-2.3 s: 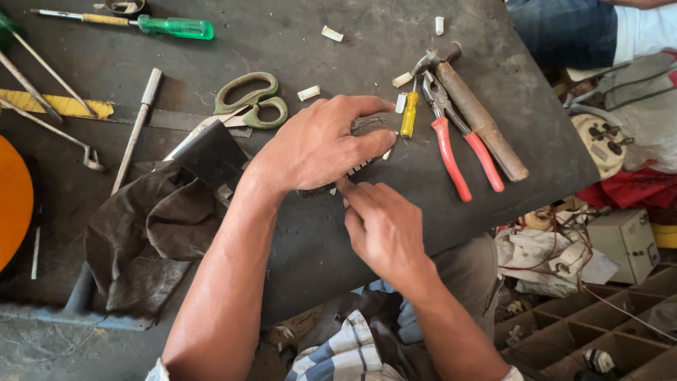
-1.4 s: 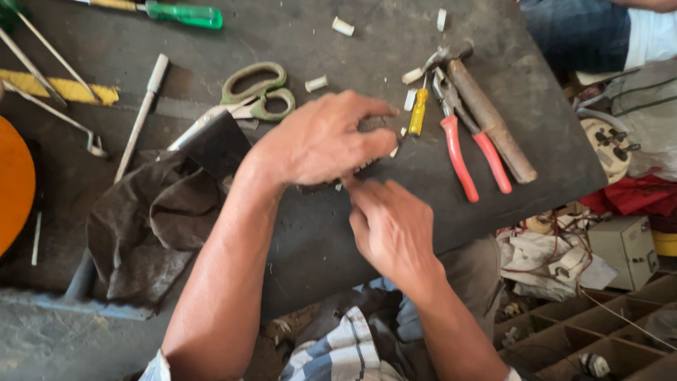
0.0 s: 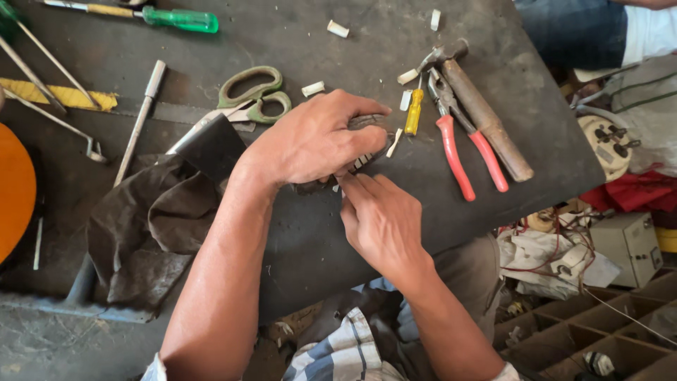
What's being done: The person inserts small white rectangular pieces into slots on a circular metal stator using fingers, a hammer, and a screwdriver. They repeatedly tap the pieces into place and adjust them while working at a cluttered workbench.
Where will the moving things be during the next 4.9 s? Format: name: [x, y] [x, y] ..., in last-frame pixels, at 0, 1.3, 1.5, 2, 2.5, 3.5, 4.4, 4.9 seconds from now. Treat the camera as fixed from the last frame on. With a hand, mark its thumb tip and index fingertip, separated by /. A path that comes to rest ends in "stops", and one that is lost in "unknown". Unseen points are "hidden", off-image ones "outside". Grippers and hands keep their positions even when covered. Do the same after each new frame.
left hand: [368, 139]/[376, 118] [363, 140]/[373, 124] [377, 151]/[386, 133] [361, 146]/[376, 124] [378, 141]/[378, 123] [375, 149]/[377, 135] [377, 146]/[383, 138] [371, 161]/[395, 150]
right hand: [352, 202]/[343, 179] [351, 209]/[339, 181] [351, 210]/[337, 182] [347, 213]/[330, 180] [345, 210]/[328, 181] [344, 208]/[331, 182] [352, 212]/[341, 181] [355, 209]/[344, 184]

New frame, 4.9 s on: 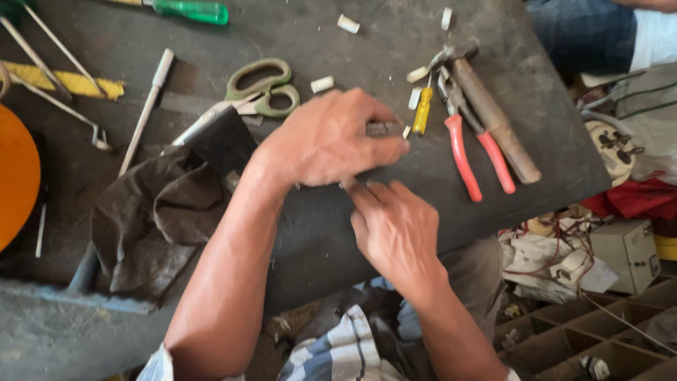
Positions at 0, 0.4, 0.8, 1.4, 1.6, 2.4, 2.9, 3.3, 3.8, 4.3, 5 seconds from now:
left hand: [377, 159]/[401, 149] [387, 150]/[402, 132] [390, 138]/[392, 87] [397, 136]/[398, 91] [387, 133]/[389, 89] [387, 142]/[375, 120] [401, 143]/[399, 96] [410, 140]/[397, 126] [410, 134]/[401, 117] [407, 141]/[397, 129] [409, 139]/[395, 122]
right hand: [358, 207]/[348, 181] [354, 201]/[345, 175] [387, 206]/[369, 167] [365, 203]/[354, 173] [363, 199]/[352, 172] [416, 195]/[398, 168] [424, 190]/[410, 166] [381, 201]/[366, 171] [367, 197]/[355, 174] stops

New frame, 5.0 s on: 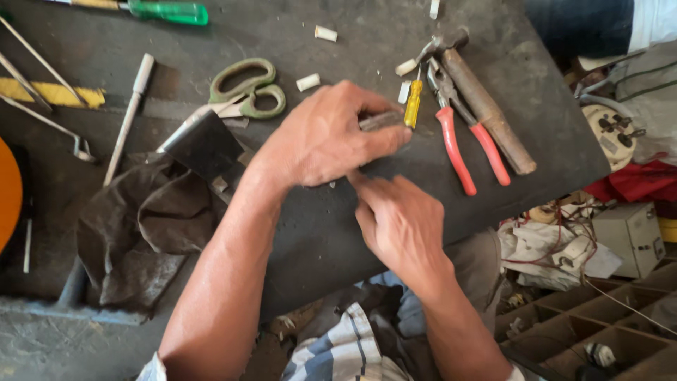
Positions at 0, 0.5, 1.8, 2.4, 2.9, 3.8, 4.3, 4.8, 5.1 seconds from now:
right hand: [362, 198]/[349, 172] [363, 201]/[351, 169] [362, 199]/[348, 167] [362, 202]/[349, 173] [362, 202]/[352, 177] [366, 199]/[351, 173] [376, 208]/[361, 173] [375, 196]/[360, 166] [375, 196]/[357, 164]

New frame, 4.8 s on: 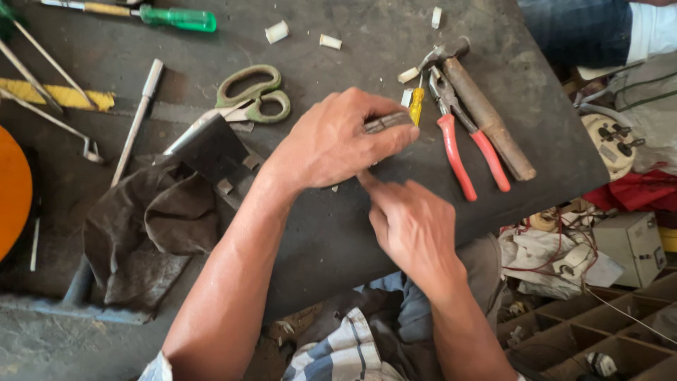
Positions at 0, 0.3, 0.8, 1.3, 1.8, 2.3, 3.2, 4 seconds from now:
circular metal stator: [363, 145] [363, 145] [361, 147] [366, 151] [362, 148] [357, 148] [349, 153] [351, 154]
left hand: [405, 136]/[397, 125] [405, 139]/[396, 128] [408, 132]/[400, 114] [408, 140]/[394, 122] [409, 135]/[403, 117] [395, 132]/[396, 108] [387, 142]/[388, 119] [392, 146]/[393, 121]
right hand: [377, 201]/[362, 172] [376, 201]/[359, 169] [374, 201]/[362, 174] [373, 197]/[361, 174] [374, 200]/[360, 170] [373, 197]/[356, 167] [356, 203]/[343, 175] [357, 206]/[341, 175]

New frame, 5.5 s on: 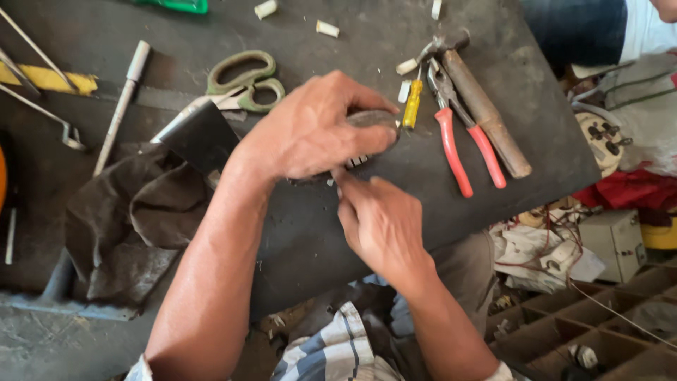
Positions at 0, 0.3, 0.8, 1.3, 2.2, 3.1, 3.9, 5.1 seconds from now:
left hand: [380, 138]/[388, 115] [390, 137]/[393, 113] [394, 140]/[393, 107] [405, 146]/[399, 89] [401, 131]/[393, 102] [398, 135]/[392, 103] [391, 135]/[391, 108] [401, 134]/[405, 111]
right hand: [345, 199]/[337, 172] [346, 196]/[337, 170] [395, 207]/[378, 178] [404, 199]/[384, 169] [351, 188]/[344, 166] [352, 191]/[347, 171] [350, 199]/[341, 167] [354, 193]/[346, 175]

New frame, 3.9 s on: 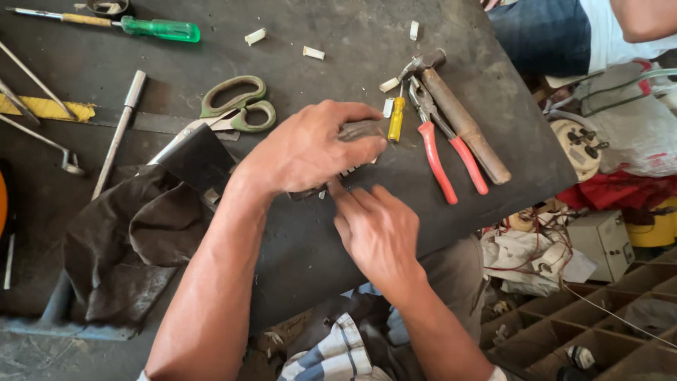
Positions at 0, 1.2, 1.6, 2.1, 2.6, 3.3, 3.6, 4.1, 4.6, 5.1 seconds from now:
left hand: [378, 149]/[377, 123] [386, 148]/[390, 125] [378, 146]/[374, 120] [386, 151]/[381, 127] [363, 152]/[373, 128] [365, 158]/[369, 135] [369, 152]/[373, 131] [375, 160]/[382, 139] [362, 156]/[372, 135] [357, 164]/[369, 151]
right hand: [342, 211]/[332, 180] [346, 205]/[338, 188] [342, 209]/[331, 182] [370, 211]/[355, 182] [338, 212]/[323, 185] [340, 210]/[325, 186] [342, 214]/[327, 186] [339, 204]/[333, 190] [344, 216]/[331, 184] [343, 203]/[335, 186]

